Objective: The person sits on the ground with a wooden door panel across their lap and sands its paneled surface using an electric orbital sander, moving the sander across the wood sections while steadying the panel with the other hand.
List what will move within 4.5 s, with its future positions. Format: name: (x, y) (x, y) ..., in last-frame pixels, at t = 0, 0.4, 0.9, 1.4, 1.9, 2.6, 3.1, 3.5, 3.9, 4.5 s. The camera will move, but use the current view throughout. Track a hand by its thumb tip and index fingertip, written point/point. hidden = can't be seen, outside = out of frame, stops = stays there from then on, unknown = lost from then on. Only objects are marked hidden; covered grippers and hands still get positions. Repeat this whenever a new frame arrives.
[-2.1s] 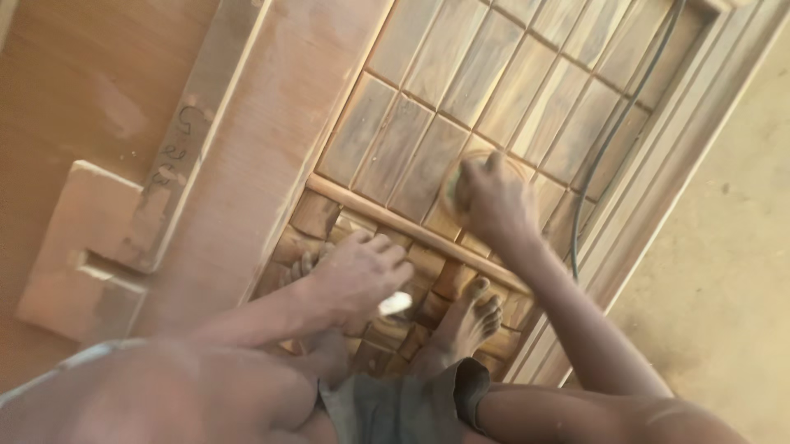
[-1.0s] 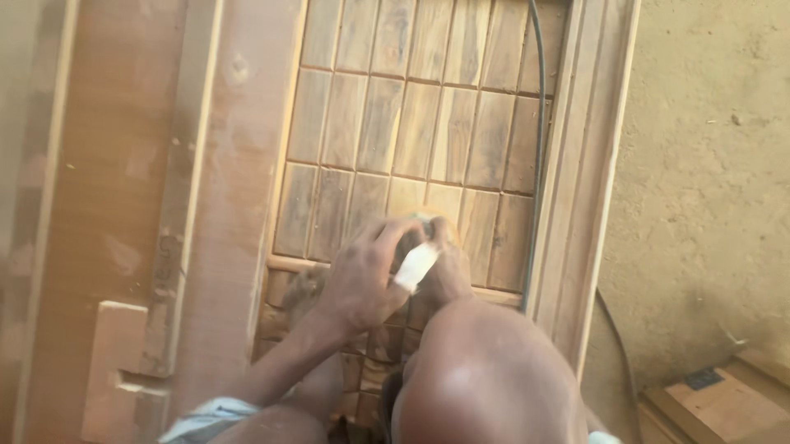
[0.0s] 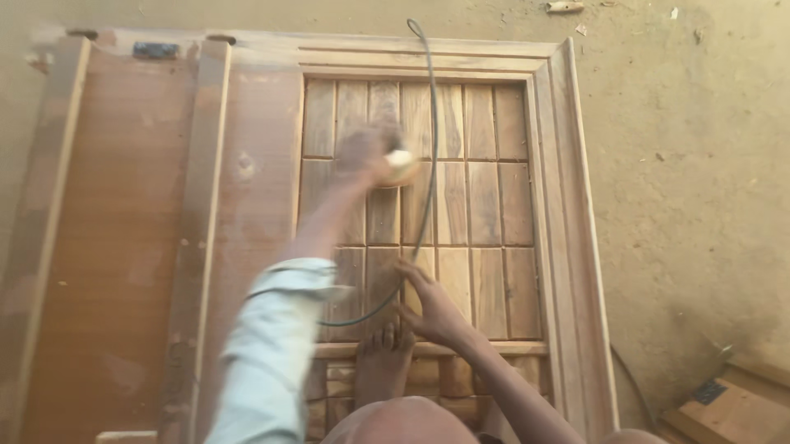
orbital sander with round orange pad and hose: (388, 153) outside (306, 274) (415, 286) (482, 132) (475, 121) (485, 140) (496, 305) (503, 317) (488, 190)
left hand: (408, 159)/(401, 124) outside (311, 304)/(313, 272) (431, 311)/(427, 283) (495, 130)/(494, 110) (485, 125)/(490, 85) (499, 154)/(496, 110) (506, 323)/(517, 309) (520, 334)/(528, 318) (509, 202)/(502, 156)
right hand: (399, 307)/(399, 265) (449, 288)/(454, 260) (551, 268)/(567, 241) (611, 347)/(594, 345) (586, 364)/(586, 361) (581, 364)/(577, 362) (581, 359)/(575, 365) (583, 348)/(578, 357) (591, 340)/(586, 349) (585, 346)/(578, 351)

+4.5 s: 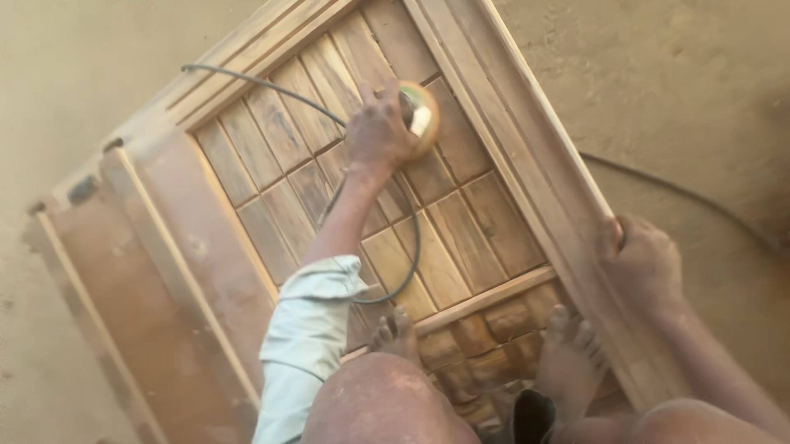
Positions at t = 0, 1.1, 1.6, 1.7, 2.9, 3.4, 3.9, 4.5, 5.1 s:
orbital sander with round orange pad and hose: (404, 118) (464, 203) (369, 74) (369, 80) (372, 83) (336, 66) (355, 49) (409, 225) (327, 124)
left hand: (434, 117)/(396, 71) (473, 222)/(472, 189) (382, 77)/(353, 32) (383, 80)/(354, 40) (397, 83)/(356, 40) (342, 68)/(320, 33) (369, 50)/(348, 18) (413, 239)/(411, 227) (337, 128)/(318, 101)
right hand: (607, 221)/(607, 225) (602, 225)/(602, 225) (603, 230)/(605, 236) (604, 230)/(605, 236) (616, 228)/(622, 243) (623, 238)/(627, 249) (621, 233)/(626, 246) (604, 220)/(608, 227) (608, 231)/(608, 241)

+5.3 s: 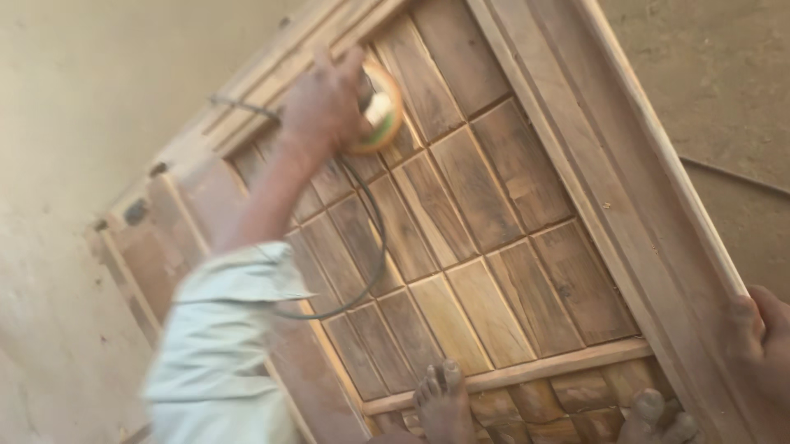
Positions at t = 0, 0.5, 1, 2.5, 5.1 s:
orbital sander with round orange pad and hose: (363, 104) (355, 94) (388, 162) (391, 73) (382, 78)
left hand: (368, 102)/(353, 61) (374, 80)/(366, 48) (393, 173)/(386, 128) (389, 77)/(373, 29) (400, 70)/(372, 39)
right hand: (732, 299)/(719, 302) (703, 309)/(695, 317) (698, 305)/(688, 317) (731, 291)/(730, 298) (752, 278)/(757, 292)

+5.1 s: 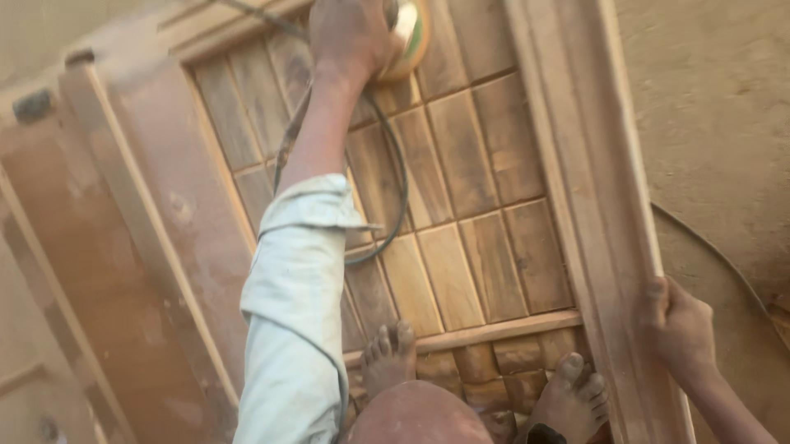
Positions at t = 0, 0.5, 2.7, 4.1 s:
orbital sander with round orange pad and hose: (389, 31) (432, 141) hidden (455, 271)
left hand: (409, 29)/outside (448, 160)/(431, 111) (475, 206)/(457, 179) (480, 300)/(486, 266)
right hand: (650, 277)/(647, 291) (694, 247)/(702, 228) (609, 304)/(623, 308) (657, 279)/(671, 281)

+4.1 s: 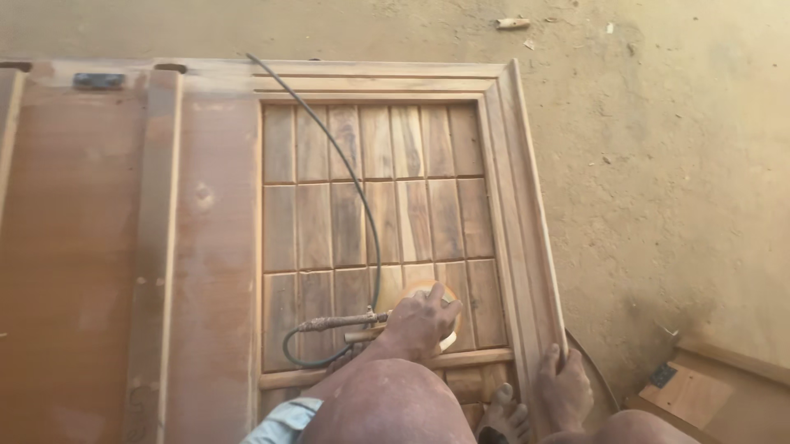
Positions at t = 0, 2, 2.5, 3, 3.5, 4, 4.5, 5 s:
orbital sander with round orange pad and hose: (428, 312) hidden (438, 150) (441, 190) (444, 237) (426, 261) (429, 245) (430, 248)
right hand: (553, 347)/(561, 354) (544, 382)/(548, 389) (546, 384)/(551, 395) (546, 387)/(550, 397) (540, 376)/(546, 385) (535, 364)/(539, 372) (535, 363)/(539, 373) (534, 366)/(536, 377)

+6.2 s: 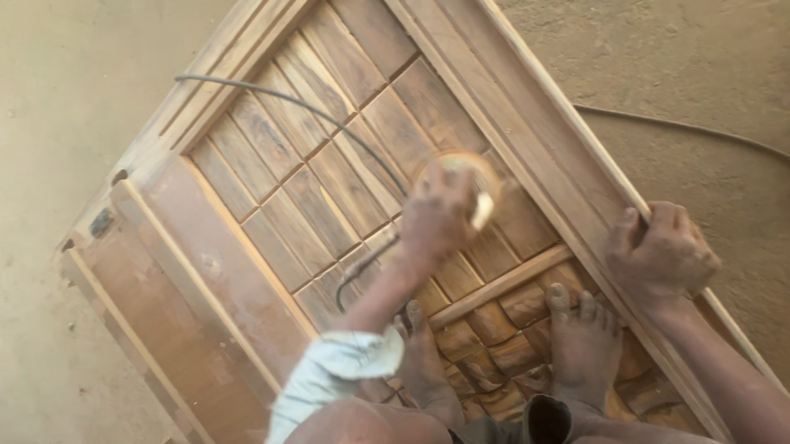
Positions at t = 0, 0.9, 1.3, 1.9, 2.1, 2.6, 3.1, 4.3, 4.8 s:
orbital sander with round orange pad and hose: (458, 194) (326, 81) (350, 58) (426, 137) (475, 189) (503, 225) (502, 222) (492, 233) (494, 216)
left hand: (479, 203)/(467, 176) (340, 97)/(318, 55) (350, 49)/(337, 47) (445, 147)/(422, 106) (492, 203)/(493, 166) (521, 235)/(525, 215) (530, 225)/(525, 213) (510, 251)/(519, 239) (530, 232)/(538, 223)
right hand: (636, 214)/(651, 224) (653, 224)/(670, 229) (664, 232)/(676, 235) (648, 211)/(663, 217) (647, 207)/(662, 209) (649, 199)/(666, 205) (652, 199)/(669, 207) (640, 206)/(660, 206) (640, 211)/(659, 210)

